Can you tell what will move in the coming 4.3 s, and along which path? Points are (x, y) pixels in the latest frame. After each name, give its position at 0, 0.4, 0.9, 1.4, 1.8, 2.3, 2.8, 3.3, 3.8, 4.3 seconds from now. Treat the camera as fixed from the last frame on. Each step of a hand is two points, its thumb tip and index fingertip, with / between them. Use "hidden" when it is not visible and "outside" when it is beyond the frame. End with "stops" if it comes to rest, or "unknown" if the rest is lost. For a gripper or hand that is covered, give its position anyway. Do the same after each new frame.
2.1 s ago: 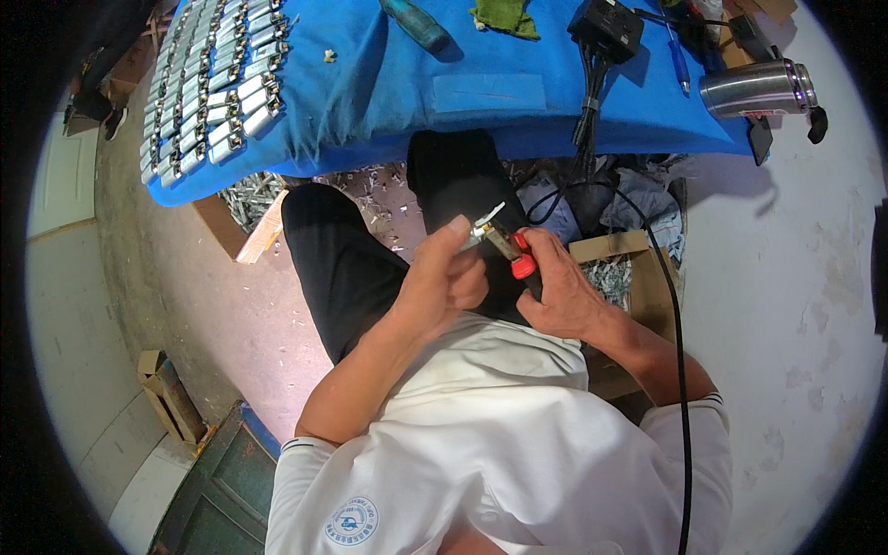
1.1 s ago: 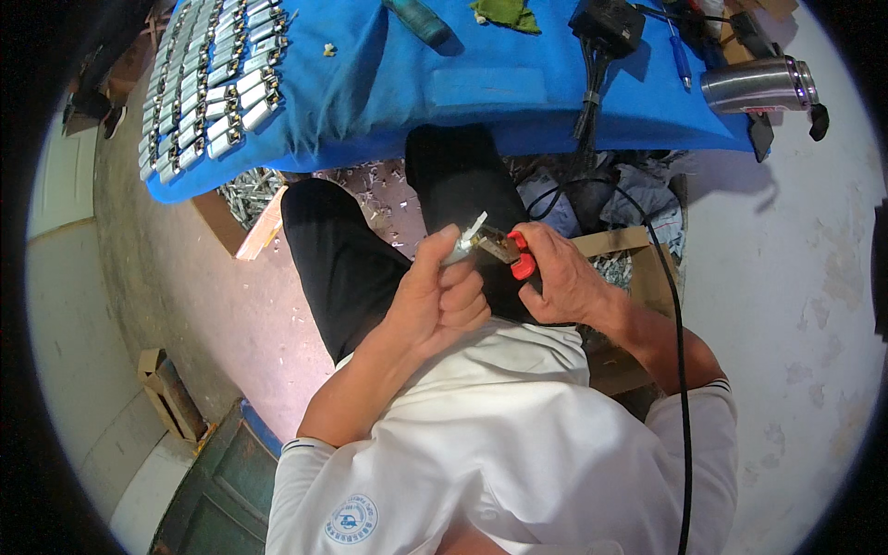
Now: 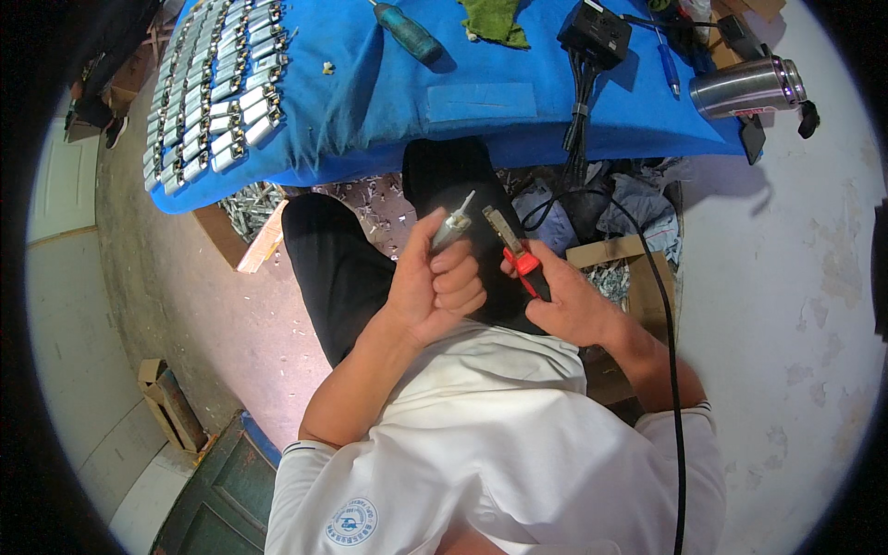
red and black pliers: (523, 261) (504, 271) (501, 270) (502, 265) (510, 258) (517, 257) (493, 47) stops
small metal insert with thin shaft: (465, 205) (469, 208) (468, 206) (469, 204) (473, 204) (467, 205) (448, 204) (457, 214) (462, 224) (463, 225)
right hand: (534, 299)/(513, 254) (516, 311)/(512, 258) (517, 308)/(503, 274) (517, 304)/(504, 274) (521, 288)/(515, 241) (523, 287)/(513, 239) (493, 66)/(520, 44) (458, 188)/(453, 185) (464, 213)/(461, 227) (469, 209)/(458, 217)

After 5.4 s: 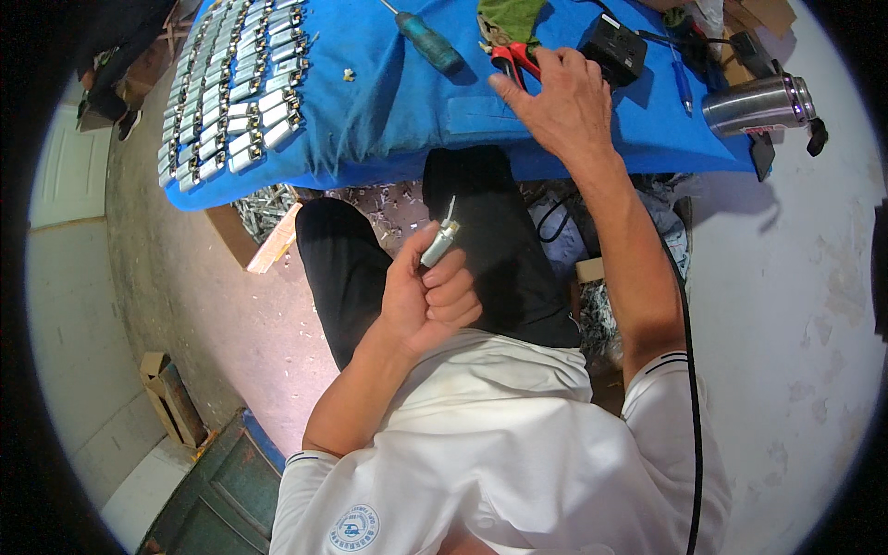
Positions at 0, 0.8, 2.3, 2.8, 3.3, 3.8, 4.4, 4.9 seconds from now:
red and black pliers: (511, 58) (573, 208) (516, 268) (524, 266) (526, 274) (523, 272) (522, 283) (520, 286)
small silver metal housing: (440, 244) (432, 243) (459, 246) (470, 250) stops
small metal insert with thin shaft: (450, 211) (442, 210) (472, 212) (486, 223) (488, 227) (486, 227) (481, 232) (483, 238)
left hand: (429, 223)/(422, 281) (421, 223)/(415, 280) (445, 220)/(439, 280) (460, 226)/(447, 288) (460, 233)/(446, 290) (459, 234)/(446, 291) (444, 228)/(444, 281) (451, 232)/(446, 277)
right hand: (502, 83)/(542, 64) (607, 259)/(545, 218) (535, 306)/(521, 252) (537, 293)/(525, 238) (543, 307)/(528, 251) (539, 306)/(527, 259) (530, 327)/(512, 306) (531, 326)/(509, 308)

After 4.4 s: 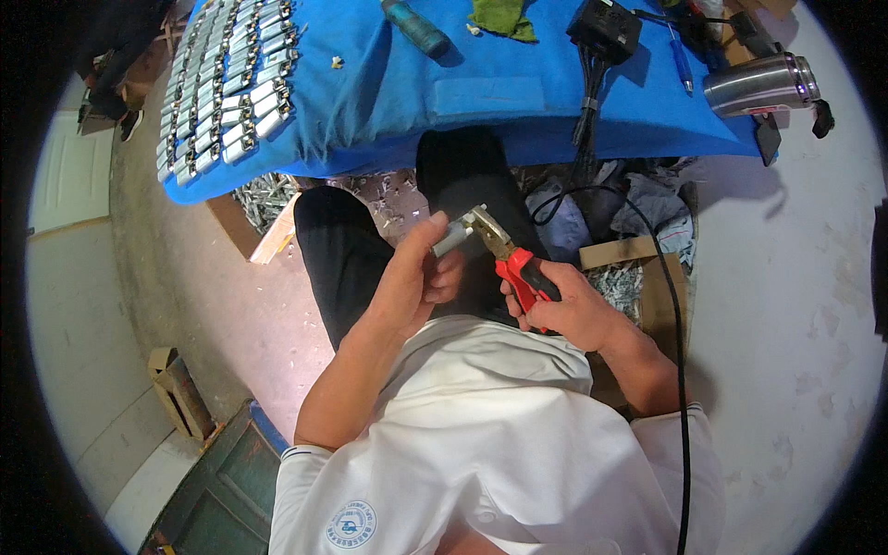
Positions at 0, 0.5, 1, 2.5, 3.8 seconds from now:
red and black pliers: (516, 266) (514, 269) (514, 262) (513, 257) (529, 251)
small metal insert with thin shaft: (473, 215) (475, 220) (480, 214) (475, 214) (496, 209)
right hand: (525, 312)/(507, 290) (527, 311)/(505, 293) (524, 297)/(511, 266) (515, 289)/(515, 248) (528, 276)/(522, 242)

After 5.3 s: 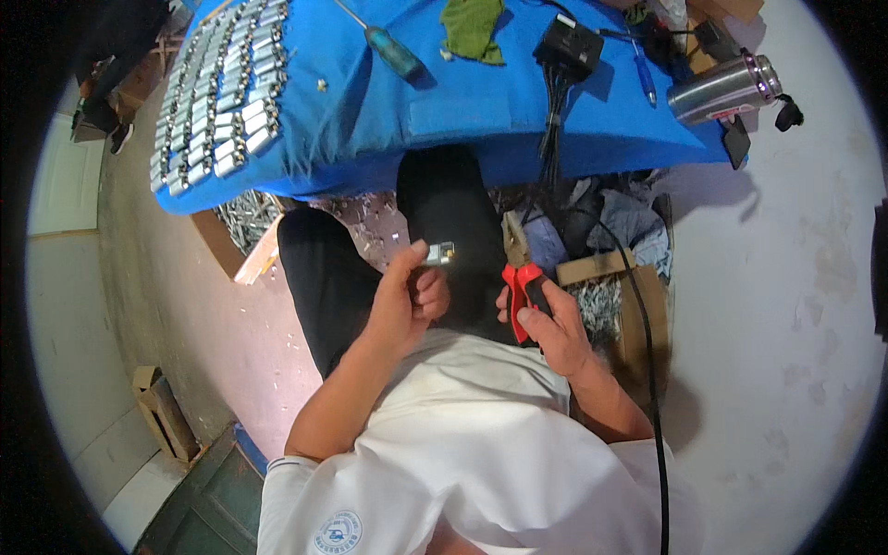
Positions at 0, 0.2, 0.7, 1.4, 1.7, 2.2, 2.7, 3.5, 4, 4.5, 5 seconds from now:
red and black pliers: (523, 277) (519, 127) (492, 30) stops
small silver metal housing: (437, 254) (421, 252) (384, 233) (314, 39) outside stops
stainless steel thermos: (723, 90) (723, 90) (723, 90) (723, 90) (723, 90) (723, 90) (723, 90) (723, 90) (723, 87) (755, 152) (712, 372)
left hand: (418, 241)/(413, 286) (402, 239)/(401, 286) (372, 225)/(373, 273) (319, 112)/(323, 160) (356, 101)/(352, 136) (366, 105)/(363, 136) (349, 134)/(348, 166) (378, 240)/(376, 256) (365, 241)/(365, 257) (377, 238)/(373, 255) (372, 244)/(370, 260)
right hand: (523, 311)/(507, 285) (505, 162)/(519, 132) (449, 82)/(463, 57) outside outside (371, 15)/(375, 9) (372, 35)/(376, 28) (689, 176)/(705, 169) (712, 68)/(745, 85) (723, 161)/(765, 137) (692, 359)/(768, 261)

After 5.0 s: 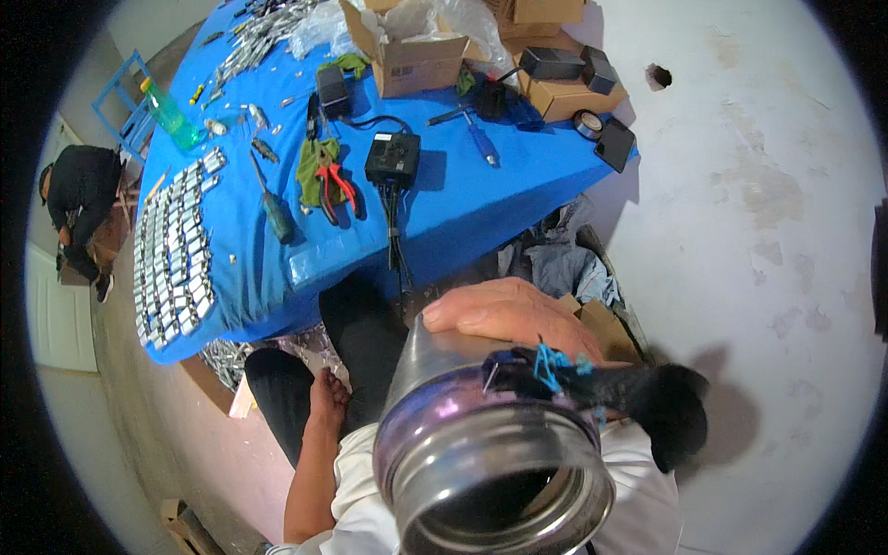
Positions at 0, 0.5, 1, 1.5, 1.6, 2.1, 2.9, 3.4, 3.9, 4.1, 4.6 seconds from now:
stainless steel thermos: (472, 423) (432, 446) (484, 469) (593, 532) (605, 547) outside outside hidden outside outside outside
right hand: (457, 414)/(463, 312) (436, 443)/(444, 374) (505, 475)/(561, 437) outside/(674, 529) outside/(682, 549) unknown

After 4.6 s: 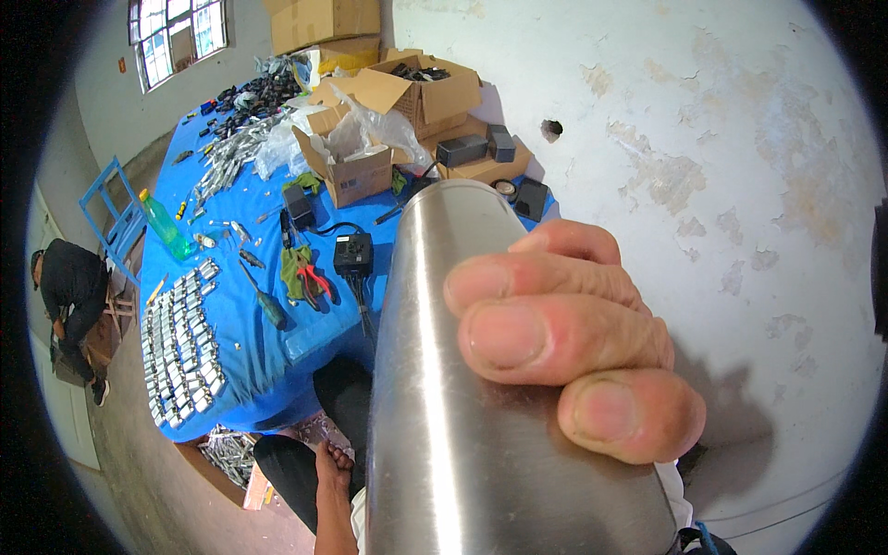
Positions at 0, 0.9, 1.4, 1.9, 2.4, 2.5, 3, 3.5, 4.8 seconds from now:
stainless steel thermos: (488, 388) (502, 392) (474, 190) (473, 168) (466, 180) stops
left hand: (327, 438)/(330, 450) (328, 439)/(331, 451) (330, 442)/(333, 454) (333, 443)/(336, 453) (344, 440)/(345, 450) (344, 439)/(346, 449) (346, 434)/(348, 445) (337, 435)/(341, 447) (336, 437)/(339, 447)
right hand: (508, 454)/(559, 413) (512, 393)/(541, 347) (515, 234)/(555, 167) (485, 165)/(511, 148) (485, 170)/(507, 158) (485, 169)/(507, 157) (515, 192)/(529, 189) (251, 341)/(253, 333) (303, 300)/(305, 295)

